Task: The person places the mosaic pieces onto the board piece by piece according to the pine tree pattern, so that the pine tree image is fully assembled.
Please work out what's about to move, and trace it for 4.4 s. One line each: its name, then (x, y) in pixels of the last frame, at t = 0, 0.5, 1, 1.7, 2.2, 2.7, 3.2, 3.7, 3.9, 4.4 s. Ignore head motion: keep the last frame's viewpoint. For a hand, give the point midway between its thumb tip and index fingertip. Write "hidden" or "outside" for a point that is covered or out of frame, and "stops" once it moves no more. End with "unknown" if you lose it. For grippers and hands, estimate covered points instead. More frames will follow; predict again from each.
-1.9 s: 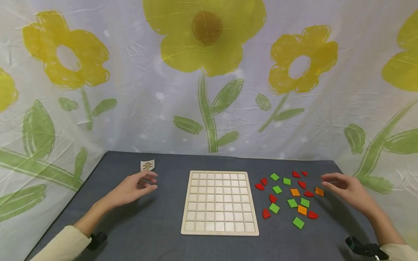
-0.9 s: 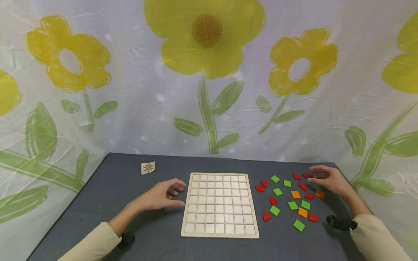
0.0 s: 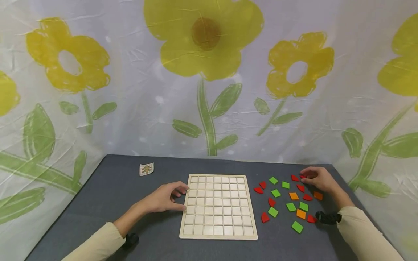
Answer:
red triangle mosaic piece: (303, 177) (304, 174) (300, 169) (286, 177) (277, 180) (272, 179) (261, 177) (246, 176) (241, 176) (232, 176)
right hand: (293, 177) (294, 176) (291, 170) (279, 178) (269, 181) (264, 180) (255, 177) (240, 174) (236, 172) (227, 172)

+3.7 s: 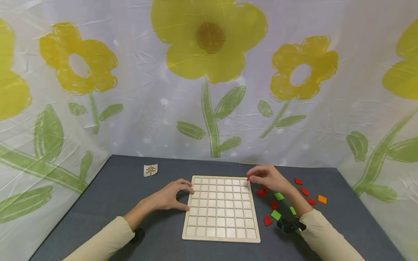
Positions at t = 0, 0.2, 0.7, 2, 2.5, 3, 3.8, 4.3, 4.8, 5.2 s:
red triangle mosaic piece: (249, 178) (244, 178) (235, 177) (221, 181) stops
right hand: (243, 176) (239, 174) (230, 174) (215, 178) (215, 180) (216, 179) (237, 173) (255, 175) (267, 180) (267, 184)

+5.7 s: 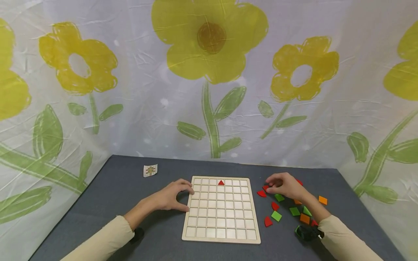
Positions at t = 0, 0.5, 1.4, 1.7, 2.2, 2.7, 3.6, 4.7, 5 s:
red quarter-circle mosaic piece: (265, 188) (266, 188) (268, 188) (268, 189) (268, 189) (267, 188) (256, 184) (233, 187) (226, 188)
right hand: (260, 186) (259, 187) (261, 189) (262, 189) (262, 189) (261, 188) (249, 183) (228, 186) (222, 186)

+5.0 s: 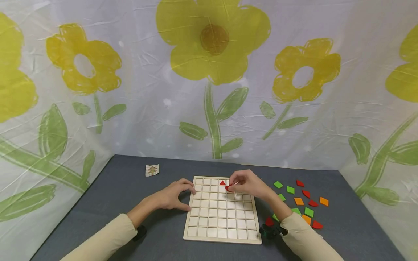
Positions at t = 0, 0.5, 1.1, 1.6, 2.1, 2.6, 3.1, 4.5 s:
red quarter-circle mosaic piece: (228, 188) (221, 186) (216, 186) stops
right hand: (224, 186) (214, 182) (212, 181) (210, 183) (209, 186) (209, 186) (209, 187) (247, 182)

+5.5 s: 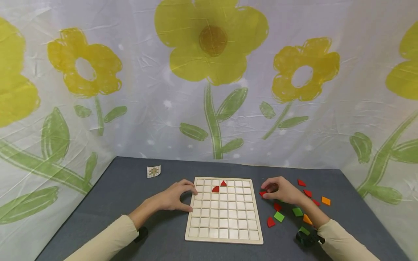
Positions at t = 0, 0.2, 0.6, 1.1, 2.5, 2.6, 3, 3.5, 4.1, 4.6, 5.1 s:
red quarter-circle mosaic piece: (263, 194) (263, 194) (263, 193) (264, 191) (253, 189) (252, 188) (248, 187) (243, 187) (237, 186) (232, 187) (231, 188)
right hand: (257, 191) (256, 192) (256, 194) (256, 191) (245, 187) (245, 187) (241, 185) (237, 184) (231, 183) (226, 184) (224, 185)

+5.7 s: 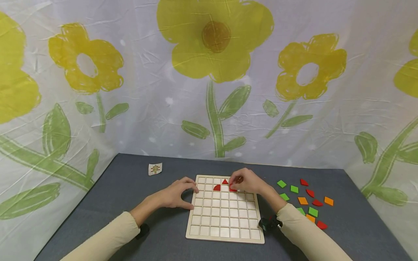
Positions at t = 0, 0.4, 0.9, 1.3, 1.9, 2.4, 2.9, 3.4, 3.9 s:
right hand: (225, 185) (226, 185) (233, 184) (244, 184) (262, 187) (274, 191) (276, 195) stops

